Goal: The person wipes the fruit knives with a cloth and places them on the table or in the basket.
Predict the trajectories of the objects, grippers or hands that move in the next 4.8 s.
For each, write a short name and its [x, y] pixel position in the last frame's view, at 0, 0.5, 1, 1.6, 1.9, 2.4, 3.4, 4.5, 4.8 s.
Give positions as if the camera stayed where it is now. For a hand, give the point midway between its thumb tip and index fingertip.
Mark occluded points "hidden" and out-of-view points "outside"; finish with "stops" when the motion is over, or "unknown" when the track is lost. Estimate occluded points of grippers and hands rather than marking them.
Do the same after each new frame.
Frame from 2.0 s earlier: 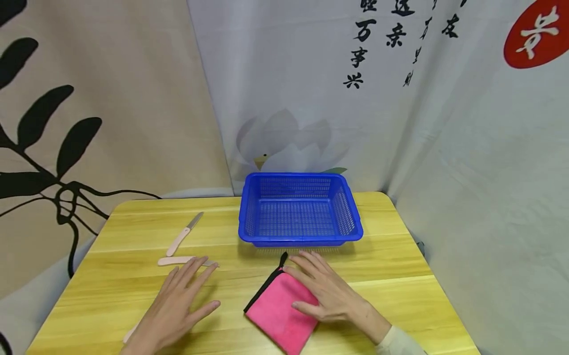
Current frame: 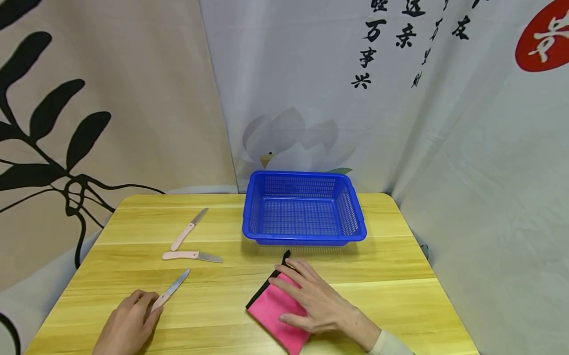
fruit knife with pale pink handle: [160, 301] [161, 295] [183, 279] [214, 268] [226, 266] [236, 264] [246, 258] [250, 266] [251, 269]
pink cloth with black trim: [286, 307] [286, 307] [286, 307] [286, 307] [285, 307] [285, 304] [294, 286] [279, 256] [282, 253]
left hand: [157, 302] [157, 297] [181, 280] [212, 271] [224, 269] [233, 266] [245, 257] [257, 265] [258, 266]
right hand: [269, 297] [269, 298] [267, 305] [266, 317] [266, 314] [268, 311] [289, 284] [268, 262] [274, 257]

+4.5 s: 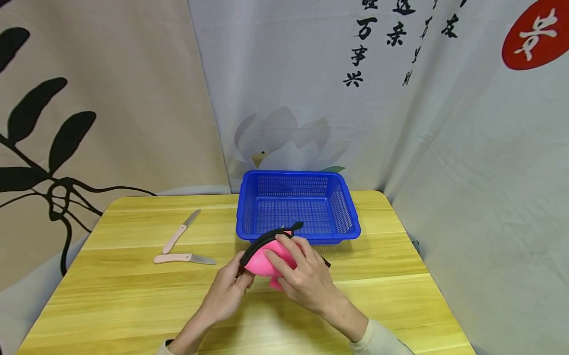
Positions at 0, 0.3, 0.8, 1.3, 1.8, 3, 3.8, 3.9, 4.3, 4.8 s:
fruit knife with pale pink handle: [246, 268] [248, 270] [257, 263] [256, 263] [253, 258] [255, 266] [255, 265] [255, 263] [247, 270] [252, 269]
pink cloth with black trim: [275, 256] [277, 253] [288, 245] [296, 237] [289, 242] [285, 245] [299, 235] [295, 238] [277, 256] [275, 257]
right hand: [263, 262] [269, 257] [279, 248] [290, 239] [284, 244] [275, 249] [293, 238] [290, 241] [268, 260] [264, 262]

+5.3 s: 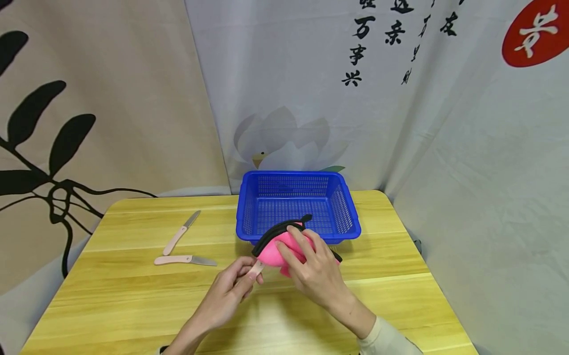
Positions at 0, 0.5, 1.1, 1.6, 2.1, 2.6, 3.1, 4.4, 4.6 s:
pink cloth with black trim: [285, 247] [292, 241] [284, 249] [273, 260] [279, 254] [289, 244] [297, 236] [279, 252] [284, 248]
right hand: [276, 251] [285, 245] [278, 253] [262, 267] [270, 261] [280, 249] [290, 241] [267, 260] [271, 255]

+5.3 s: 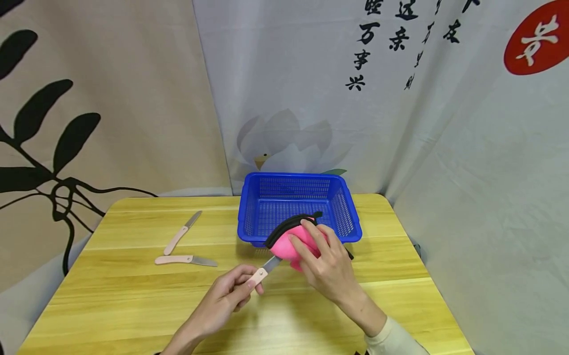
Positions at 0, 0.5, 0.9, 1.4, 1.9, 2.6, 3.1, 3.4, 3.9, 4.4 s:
fruit knife with pale pink handle: [259, 275] [250, 266] [242, 262] [248, 262] [237, 277] [245, 271] [253, 266] [250, 264] [243, 268] [240, 271]
pink cloth with black trim: [298, 241] [306, 233] [306, 236] [285, 249] [273, 261] [280, 251] [293, 243] [305, 233] [279, 253] [277, 254]
left hand: [255, 278] [243, 268] [236, 263] [243, 264] [247, 265] [248, 265] [246, 266] [244, 265] [246, 262] [248, 262]
right hand: [290, 245] [303, 238] [302, 240] [282, 252] [261, 267] [270, 258] [286, 246] [295, 239] [271, 258] [267, 259]

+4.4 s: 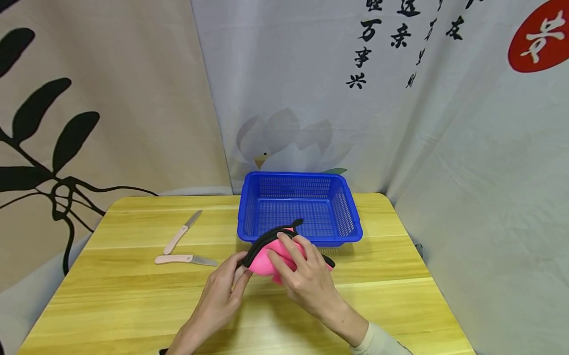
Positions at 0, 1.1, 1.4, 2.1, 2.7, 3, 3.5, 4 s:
fruit knife with pale pink handle: [239, 271] [250, 263] [249, 262] [240, 270] [251, 263] [252, 263] [251, 261] [238, 271]
pink cloth with black trim: [276, 254] [298, 237] [293, 237] [275, 251] [287, 244] [293, 240] [300, 236] [276, 254]
right hand: [267, 260] [291, 239] [286, 241] [261, 256] [275, 249] [284, 244] [292, 239] [262, 260]

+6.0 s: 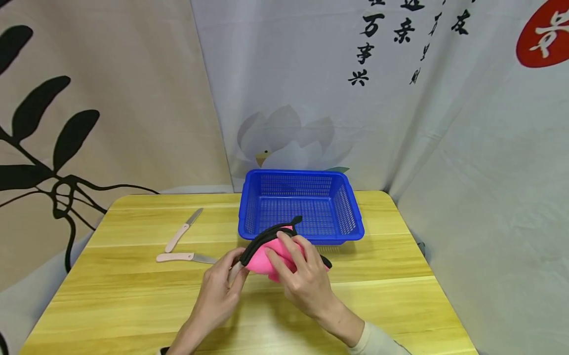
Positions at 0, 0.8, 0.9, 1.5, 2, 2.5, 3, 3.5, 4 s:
fruit knife with pale pink handle: [236, 269] [243, 263] [246, 261] [251, 259] [252, 263] [255, 257] [255, 233] [271, 213] [286, 204]
pink cloth with black trim: [276, 251] [282, 244] [285, 243] [292, 238] [305, 238] [323, 244] [342, 250] stops
left hand: [243, 259] [244, 260] [244, 260] [245, 262] [247, 264] [250, 258] [250, 235] [266, 215] [281, 206]
right hand: [263, 257] [269, 250] [271, 249] [284, 241] [294, 241] [317, 244] [333, 252] [339, 255] [337, 256]

